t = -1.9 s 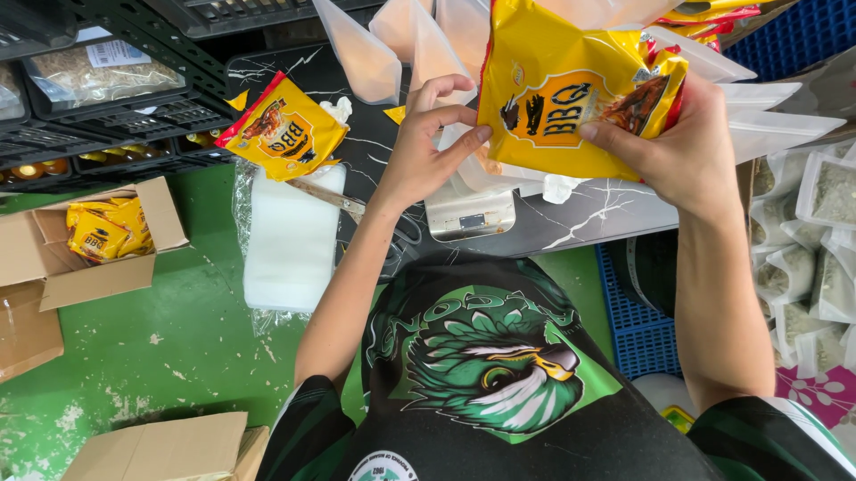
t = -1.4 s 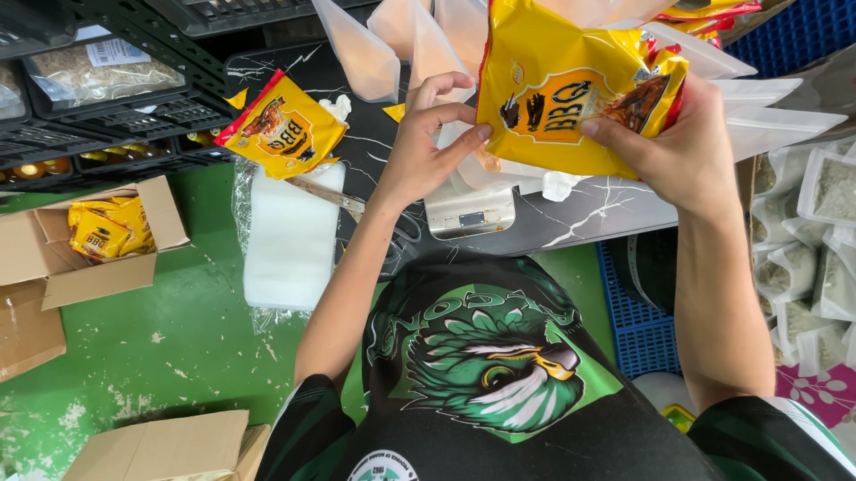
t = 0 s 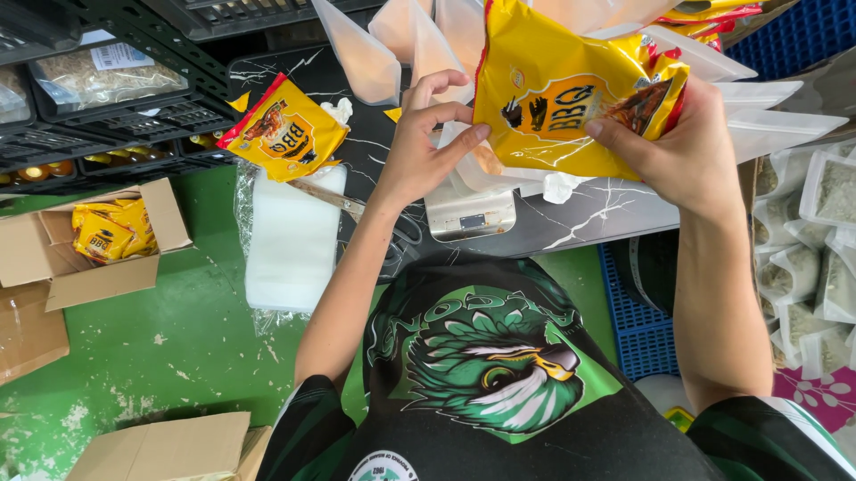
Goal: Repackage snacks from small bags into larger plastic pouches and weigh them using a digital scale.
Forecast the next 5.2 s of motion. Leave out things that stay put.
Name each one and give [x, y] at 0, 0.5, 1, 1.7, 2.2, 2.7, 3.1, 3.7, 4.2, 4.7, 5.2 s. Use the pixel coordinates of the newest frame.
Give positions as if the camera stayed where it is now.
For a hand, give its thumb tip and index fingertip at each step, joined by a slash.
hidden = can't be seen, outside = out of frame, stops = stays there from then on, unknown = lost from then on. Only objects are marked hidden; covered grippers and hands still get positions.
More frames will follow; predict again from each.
yellow BBQ bag: [572, 94] [576, 90] [570, 89] [570, 92] [570, 93] [571, 95] [573, 95] [569, 92] [570, 94] [601, 83] [620, 84]
left hand: [488, 128]/[483, 130] [492, 128]/[488, 130] [492, 128]/[485, 130] [489, 126]/[481, 132] [488, 125]/[479, 131] [489, 127]/[482, 131] [493, 131]/[486, 133] [490, 128]/[483, 132] [492, 129]/[483, 132] [489, 120]/[491, 96] [435, 113]/[443, 100]
right hand: [588, 123]/[607, 94] [587, 123]/[608, 91] [583, 121]/[605, 103] [586, 120]/[600, 95] [588, 119]/[605, 99] [589, 125]/[606, 104] [584, 125]/[613, 90] [582, 125]/[607, 89] [584, 126]/[605, 95] [602, 117]/[620, 77] [628, 122]/[606, 110]

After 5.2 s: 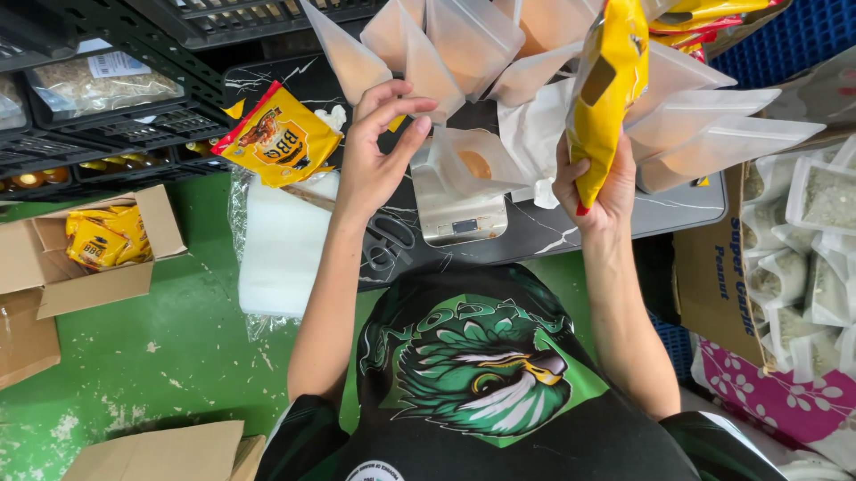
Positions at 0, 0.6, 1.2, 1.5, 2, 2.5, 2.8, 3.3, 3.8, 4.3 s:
yellow BBQ bag: [606, 94] [384, 116] [331, 167] [336, 170] stops
translucent pouch with orange powder: [475, 163] [475, 163] [475, 163] [475, 163] [475, 163] [477, 164] [446, 178] [439, 174] [437, 178] [455, 185]
crumpled white tissue: [544, 195] [544, 195] [544, 195] [544, 195] [568, 194] [494, 152] [483, 150] [496, 155] [468, 171] [475, 174]
left hand: [425, 120]/[434, 107] [365, 215]/[364, 194] [348, 211]/[328, 202] [343, 209]/[321, 202] [409, 205]/[395, 178] [524, 179]/[447, 137] [469, 184]/[437, 137] [455, 168]/[453, 168] [443, 173]/[445, 171] [446, 172]/[451, 170]
right hand: [615, 130]/[594, 118] [421, 137]/[390, 139] [353, 205]/[361, 196] [430, 244]/[425, 240] [572, 195]/[577, 184] [512, 144]/[507, 134] [480, 145]/[482, 135] [487, 161]/[481, 146] [478, 169]/[476, 167] [477, 177]/[492, 181]

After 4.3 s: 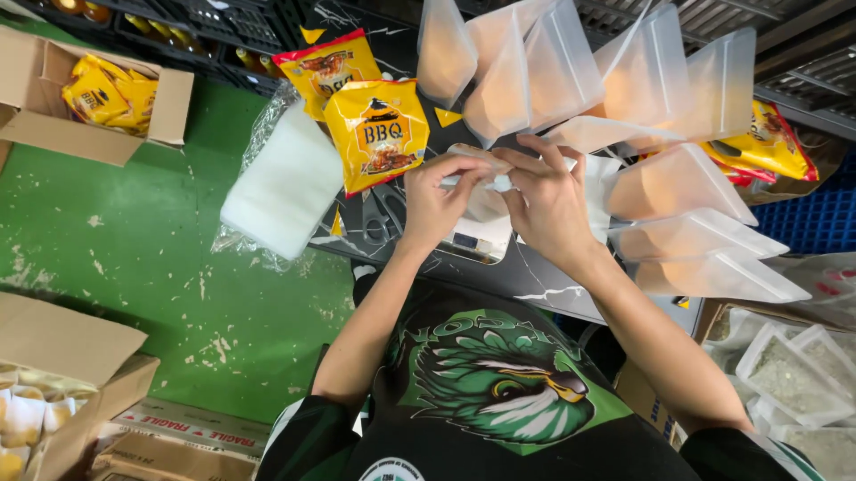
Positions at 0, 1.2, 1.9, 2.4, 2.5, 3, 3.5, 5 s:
translucent pouch with orange powder: [484, 180] [485, 196] [475, 214] [478, 204] [485, 204] [468, 188] [247, 299] [209, 299]
crumpled white tissue: [503, 182] [496, 203] [483, 212] [521, 238] [523, 243] [506, 194] [273, 314] [270, 372]
left hand: [483, 164]/[488, 164] [489, 246]/[465, 210] [475, 201]/[476, 202] [481, 162]/[480, 163] [486, 159]/[485, 161] [468, 202]/[467, 207] [277, 293]/[282, 298] [225, 211]/[221, 198]
right hand: [504, 185]/[516, 194] [498, 203]/[504, 202] [499, 225]/[489, 187] [543, 242]/[522, 221] [544, 243]/[521, 227] [504, 197]/[495, 154] [336, 292]/[215, 249] [297, 303]/[236, 352]

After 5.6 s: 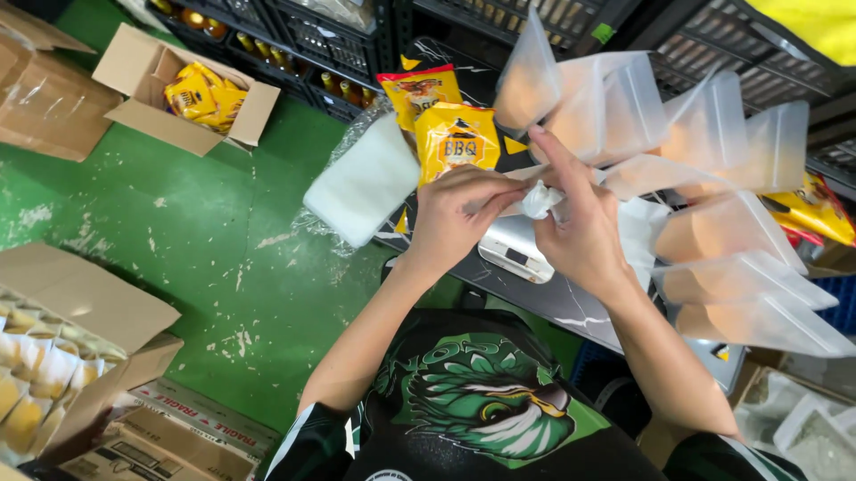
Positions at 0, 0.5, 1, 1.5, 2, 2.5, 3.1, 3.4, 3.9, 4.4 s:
translucent pouch with orange powder: [522, 187] [548, 237] [574, 224] [579, 209] [573, 205] [606, 260] [724, 342] [716, 329] [688, 321] [688, 321]
crumpled white tissue: [540, 200] [586, 241] [677, 234] [672, 238] [656, 221] [663, 266] [810, 405] [790, 383] [769, 321] [604, 203]
left hand: [524, 191]/[528, 184] [556, 197]/[557, 200] [559, 181]/[560, 183] [565, 198]/[569, 178] [560, 187]/[548, 188] [614, 246]/[604, 254] [704, 313]/[698, 317] [698, 309]/[697, 307] [628, 279]/[657, 272] [418, 198]/[415, 182]
right hand: [545, 205]/[536, 130] [584, 240]/[563, 181] [657, 237]/[651, 184] [628, 235]/[645, 208] [608, 204]/[615, 197] [618, 244]/[617, 245] [761, 363]/[765, 360] [760, 358]/[764, 361] [765, 303]/[765, 288] [560, 215]/[566, 219]

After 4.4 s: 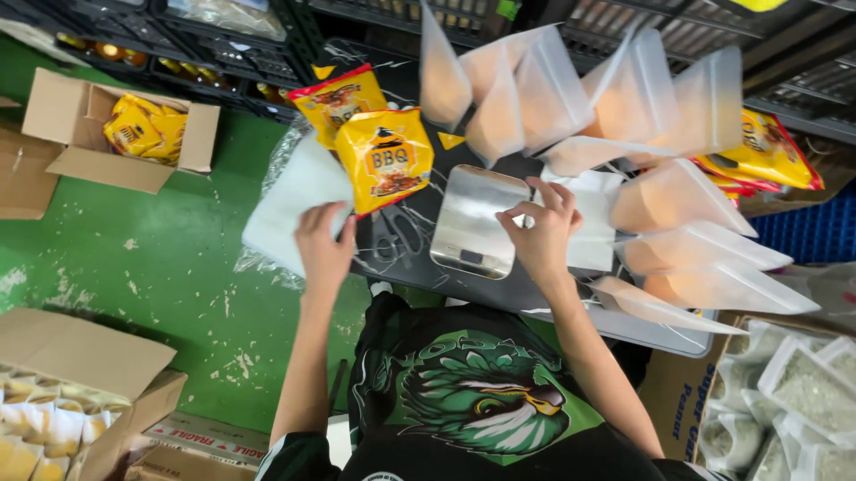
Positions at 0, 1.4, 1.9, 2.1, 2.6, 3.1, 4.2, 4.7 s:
empty translucent pouch: hidden [319, 138] [215, 243] [231, 242] [245, 235] [266, 177] [218, 126] [215, 132]
left hand: [356, 223]/[349, 207] [281, 228]/[286, 229] [289, 248]/[275, 248] [298, 254]/[286, 251] [289, 245]/[291, 252] [281, 224]/[292, 230] [280, 157]/[275, 166] [266, 177]/[268, 181]
right hand: [501, 218]/[508, 221] [354, 172]/[345, 171] [268, 281]/[250, 238] [300, 260]/[264, 236] [302, 254]/[263, 223] [297, 230]/[275, 213] [298, 150]/[280, 135] [284, 165]/[267, 158]

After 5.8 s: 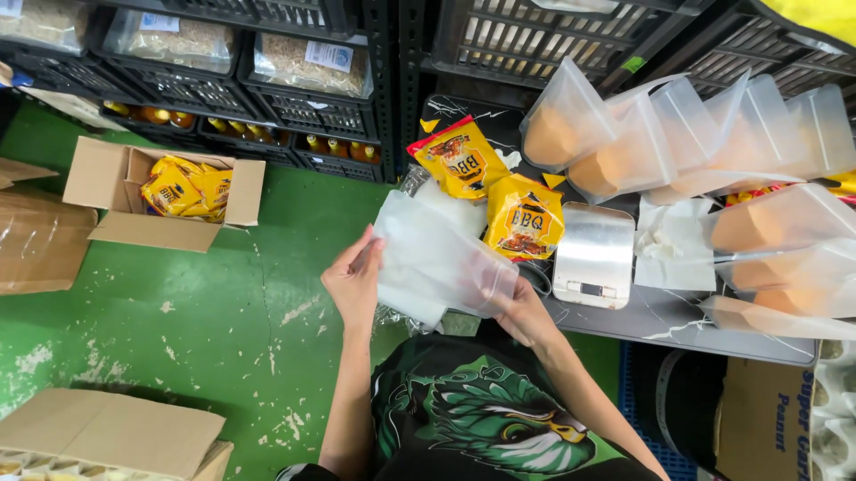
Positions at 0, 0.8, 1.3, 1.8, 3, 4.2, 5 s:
yellow BBQ bag: [524, 218] [524, 218] [524, 218] [524, 218] [527, 207] [528, 249] [502, 269]
empty translucent pouch: [441, 254] [441, 238] [454, 249] [392, 298] [474, 268] [431, 257] [438, 247]
left hand: [382, 242]/[371, 228] [382, 224]/[374, 231] [377, 254]/[371, 246] [470, 317]/[505, 267] [486, 238]/[473, 228] [437, 254]/[486, 195] [456, 260]/[490, 233]
right hand: [478, 289]/[478, 276] [465, 279]/[473, 256] [500, 275]/[492, 249] [454, 307]/[459, 303] [552, 223]/[562, 215] [555, 228]/[515, 234] [522, 250]/[494, 260]

